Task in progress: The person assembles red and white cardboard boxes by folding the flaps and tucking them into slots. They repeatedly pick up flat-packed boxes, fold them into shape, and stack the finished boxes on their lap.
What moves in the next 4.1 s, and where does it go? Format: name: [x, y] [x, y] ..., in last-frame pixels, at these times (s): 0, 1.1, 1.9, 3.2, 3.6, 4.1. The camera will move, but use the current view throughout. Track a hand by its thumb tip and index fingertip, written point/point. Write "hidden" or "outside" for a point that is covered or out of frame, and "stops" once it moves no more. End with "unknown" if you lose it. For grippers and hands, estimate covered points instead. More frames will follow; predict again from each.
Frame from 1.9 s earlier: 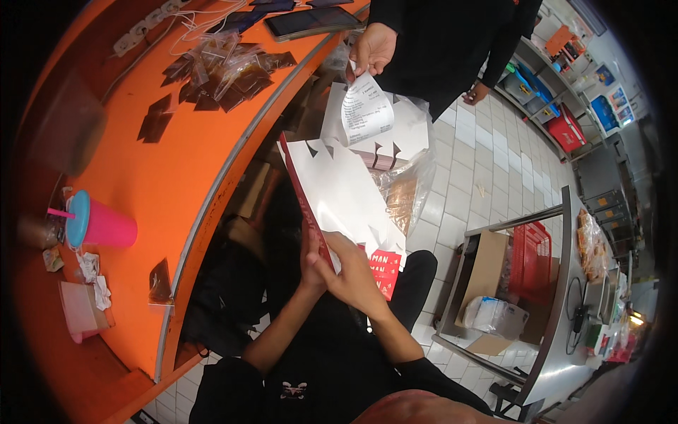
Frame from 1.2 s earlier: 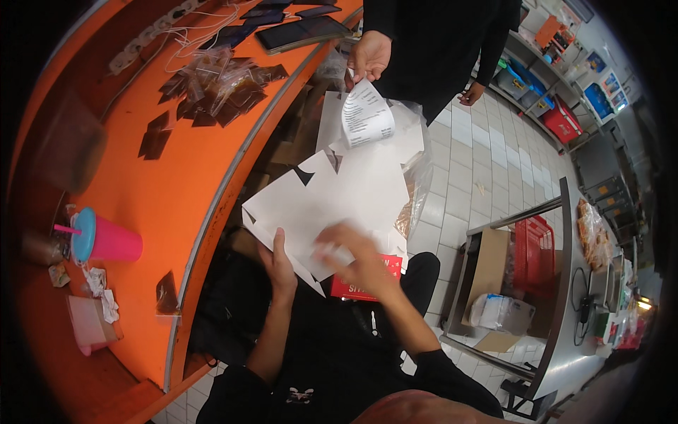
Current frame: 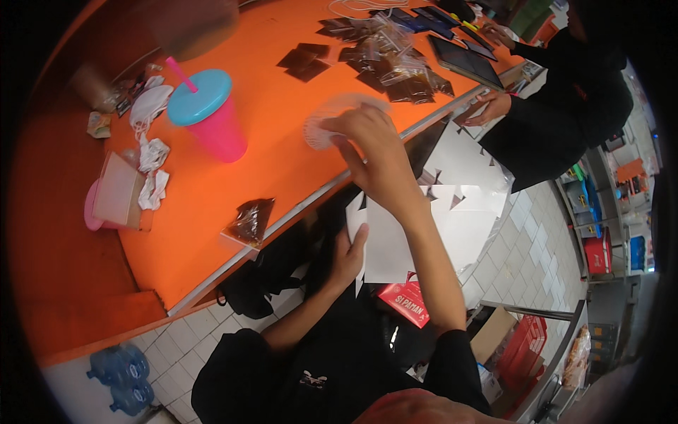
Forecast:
red and white cardboard box: [408, 233] [496, 284] [491, 265] [469, 285] [473, 286] [481, 298]
white paper receipt: [334, 120] [315, 120] stops
left hand: [363, 226]/[367, 219] [466, 312]/[480, 289] [467, 309]/[483, 278] [443, 299]/[464, 286] [446, 304]/[472, 294] [457, 295]/[481, 283]
right hand: [341, 144]/[335, 125] [501, 289]/[494, 278] [474, 294]/[485, 275] [484, 292]/[475, 282] [492, 294]/[483, 284] [491, 288]/[491, 280]

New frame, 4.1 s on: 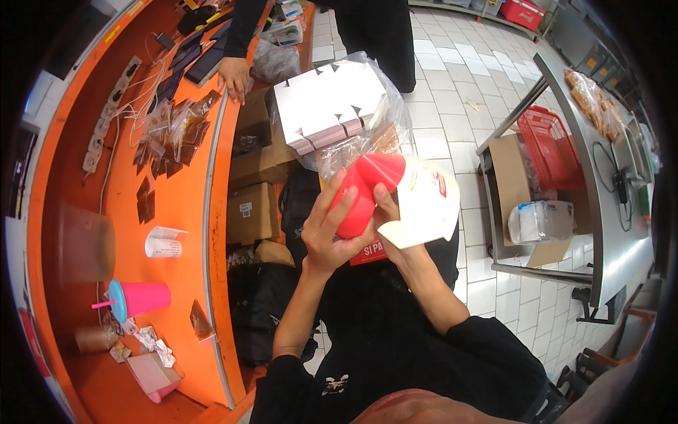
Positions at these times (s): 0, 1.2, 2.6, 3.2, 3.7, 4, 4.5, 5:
red and white cardboard box: [387, 196] [345, 211] [336, 165] [380, 175] [395, 190] [394, 172] [408, 204] [415, 158]
left hand: [368, 216]/[359, 192] [328, 214]/[321, 204] [346, 193]/[342, 175] [379, 258]/[386, 228] [357, 195]/[363, 169] [351, 184]/[348, 160] [384, 167]/[390, 135] [361, 145]/[349, 118]
right hand: [380, 180]/[383, 168] [375, 190]/[372, 179] [362, 176]/[360, 169] [408, 155]/[391, 147] [414, 153]/[379, 153] [396, 158]/[364, 164] [398, 204]/[413, 177] [459, 158]/[459, 131]

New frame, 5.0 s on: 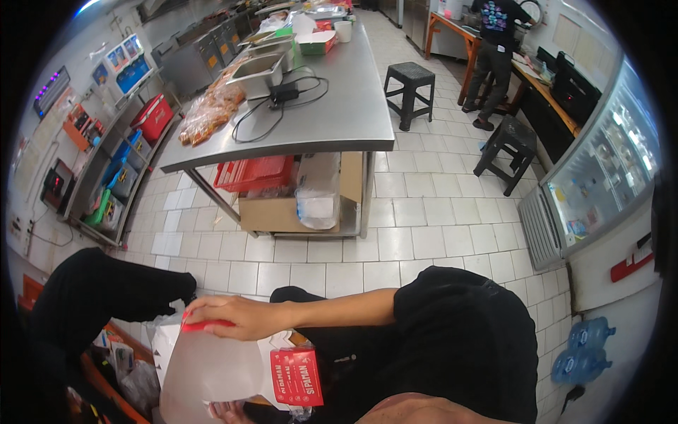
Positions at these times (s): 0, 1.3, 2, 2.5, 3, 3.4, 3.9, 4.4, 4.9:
red and white cardboard box: [217, 366] [261, 395] [253, 382] [240, 377] [209, 397] [248, 374] [259, 370] [263, 372] [265, 370]
left hand: [207, 398]/[188, 395] [240, 416]/[237, 402] [246, 404]/[239, 400] [261, 409]/[222, 408] [247, 408]/[211, 417] [253, 392]/[262, 387] [262, 392]/[285, 388] [266, 394]/[291, 391] [272, 392]/[288, 387]
right hand: [213, 341]/[193, 333] [247, 369]/[237, 366] [246, 347]/[249, 345] [236, 331]/[240, 337] [221, 366]/[194, 349] [239, 353]/[249, 339] [248, 349]/[261, 341] [254, 356]/[271, 341] [264, 350]/[283, 338]

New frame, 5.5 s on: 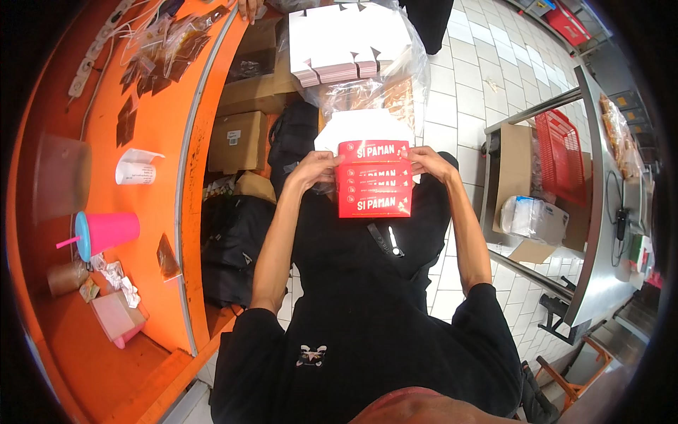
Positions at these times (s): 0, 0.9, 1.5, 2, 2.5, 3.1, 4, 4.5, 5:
red and white cardboard box: [371, 146] [369, 146] [366, 148] [344, 154] stops
red and white cardboard box: hidden hidden hidden [344, 34] [344, 34] [339, 35] [320, 91] [378, 65] [410, 92]
left hand: [342, 156]/[333, 165] [334, 148]/[347, 150] [335, 149]/[342, 153] [312, 172]/[298, 156] [327, 195]/[303, 170] [321, 192]/[312, 170] [307, 114]/[328, 98] [370, 153]/[356, 96] [363, 102]/[365, 92]
right hand: [403, 152]/[399, 159] [406, 146]/[394, 147] [405, 144]/[399, 153] [380, 107]/[387, 96] [345, 68]/[340, 52] [345, 65]/[340, 57] [329, 173]/[323, 123] [369, 145]/[366, 110] [363, 127]/[357, 114]

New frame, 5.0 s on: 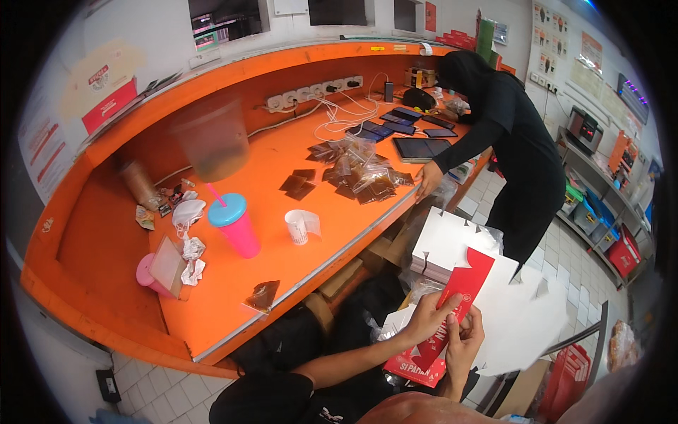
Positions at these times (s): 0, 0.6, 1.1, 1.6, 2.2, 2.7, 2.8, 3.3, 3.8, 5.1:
red and white cardboard box: [487, 307] [481, 302] [482, 319] [468, 307] [483, 299] [490, 307] [494, 309] [482, 323] [479, 288] [468, 279]
left hand: [461, 303]/[461, 297] [462, 335]/[478, 318] [460, 345]/[477, 325] [455, 349]/[478, 330] [448, 326]/[468, 317] [457, 325]/[477, 308] [461, 328]/[480, 306] [461, 334]/[471, 303] [444, 279]/[443, 256] [467, 300]/[470, 282]
right hand: [451, 317]/[452, 308] [508, 324]/[500, 312] [504, 317]/[494, 311] [514, 322]/[504, 302] [510, 305]/[504, 308] [497, 310]/[499, 320] [495, 312]/[494, 319] [475, 320]/[483, 310] [495, 307]/[506, 295] [520, 315]/[490, 317]

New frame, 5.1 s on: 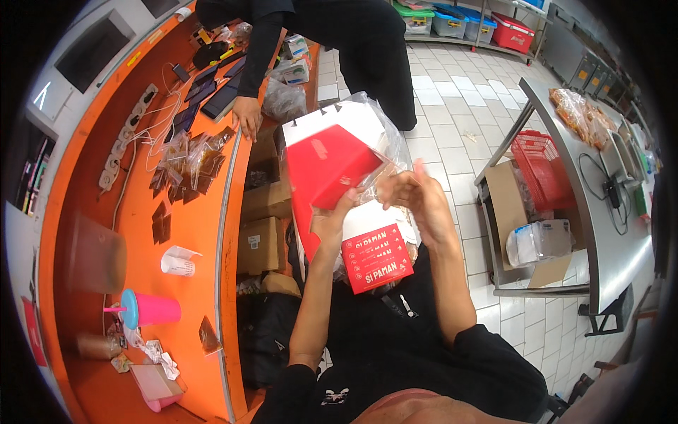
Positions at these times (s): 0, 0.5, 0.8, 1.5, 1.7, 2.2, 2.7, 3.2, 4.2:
red and white cardboard box: [328, 175] [348, 186] [339, 172] [380, 199] [382, 210] [367, 233] [366, 192] [349, 173] [354, 210]
left hand: [350, 190]/[339, 171] [363, 188]/[356, 172] [358, 190]/[354, 176] [365, 224]/[352, 201] [357, 226]/[354, 201] [345, 239]/[339, 193] [346, 250]/[327, 211] [345, 215]/[313, 189] [314, 203]/[325, 213]
right hand: [418, 162]/[389, 187] [382, 174]/[385, 180] [374, 180]/[372, 177] [384, 185]/[362, 187] [394, 179]/[366, 183] [396, 238]/[403, 222] [413, 185]/[402, 167] [380, 214]/[386, 162] [384, 241]/[378, 180]

